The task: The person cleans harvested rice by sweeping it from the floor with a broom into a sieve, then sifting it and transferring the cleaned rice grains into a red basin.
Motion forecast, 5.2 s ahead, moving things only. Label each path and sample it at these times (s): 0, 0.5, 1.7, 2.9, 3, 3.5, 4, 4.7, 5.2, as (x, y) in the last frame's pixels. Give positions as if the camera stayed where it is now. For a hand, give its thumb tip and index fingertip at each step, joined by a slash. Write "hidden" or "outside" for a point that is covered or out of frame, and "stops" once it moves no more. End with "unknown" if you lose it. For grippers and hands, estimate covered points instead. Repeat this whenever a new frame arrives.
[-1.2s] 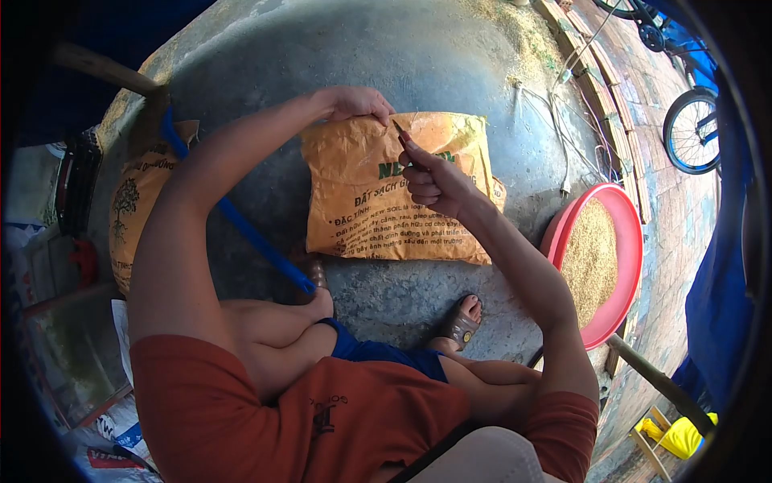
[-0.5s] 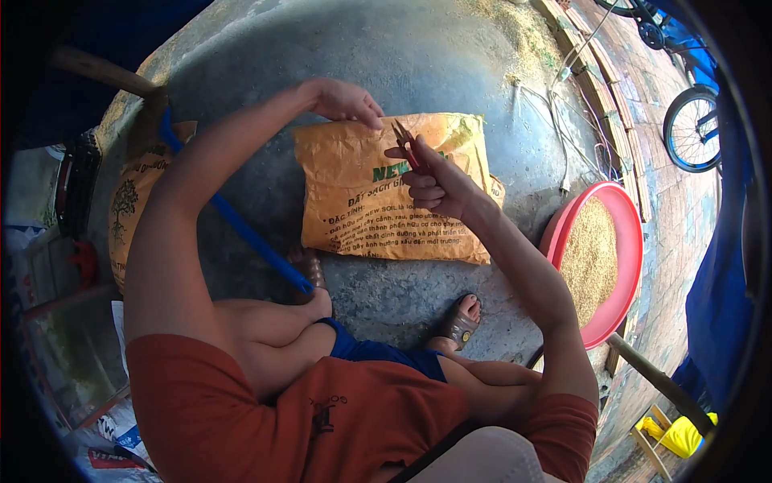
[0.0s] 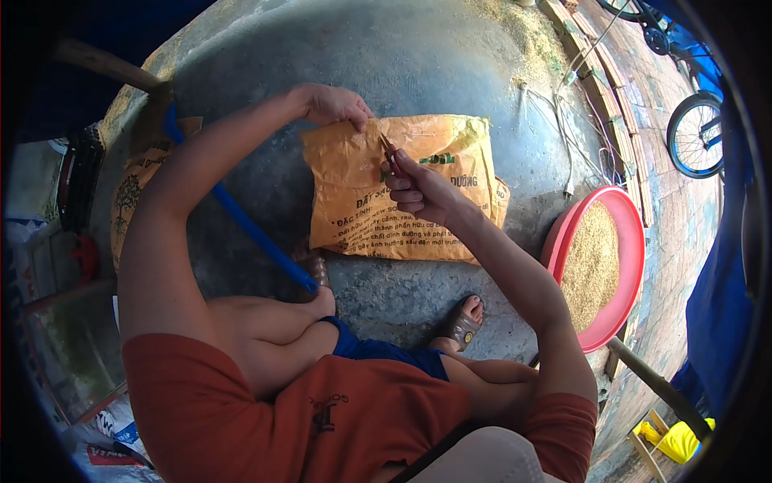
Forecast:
small red-handled thread snips: (390, 152) (387, 147) (370, 148) (346, 150) (345, 142) (342, 169) (333, 155) (357, 207) (447, 162)
left hand: (360, 131)/(376, 138) (362, 132)/(378, 141) (367, 127)/(380, 138) (345, 132)/(358, 140) (342, 129)/(356, 135) (351, 131)/(364, 140) (356, 126)/(367, 134) (364, 127)/(371, 127) (372, 125)/(372, 119)
right hand: (400, 153)/(387, 170) (399, 150)/(384, 165) (383, 151)/(371, 168) (360, 155)/(349, 175) (362, 147)/(350, 169) (354, 165)/(340, 187) (347, 157)/(335, 179) (371, 227)/(381, 208) (447, 175)/(445, 180)

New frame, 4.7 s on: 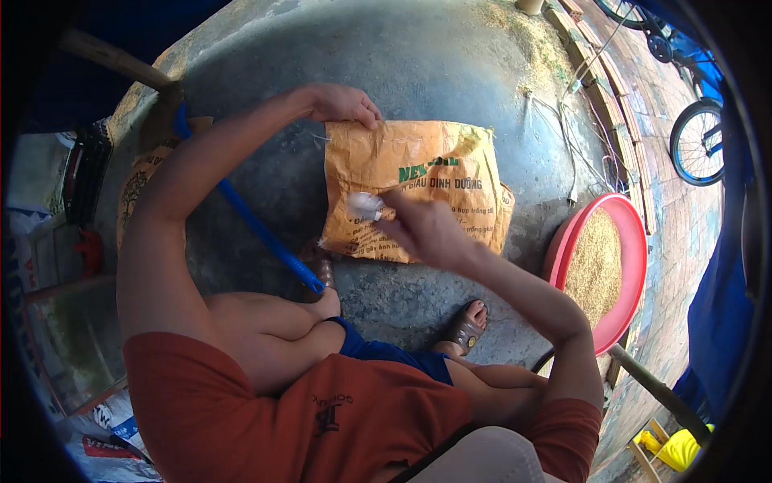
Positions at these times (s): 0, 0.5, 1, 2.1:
orange printed soil sack: (413, 191) (414, 190) (412, 189) (445, 199)
small red-handled thread snips: (367, 206) (454, 167) (454, 163) (516, 160)
left hand: (374, 131)/(381, 131) (382, 130)/(381, 124) (373, 60)/(384, 46) (436, 147)/(436, 167)
right hand: (380, 227)/(390, 208) (454, 178)/(452, 184) (455, 174)/(451, 183) (515, 169)/(510, 179)

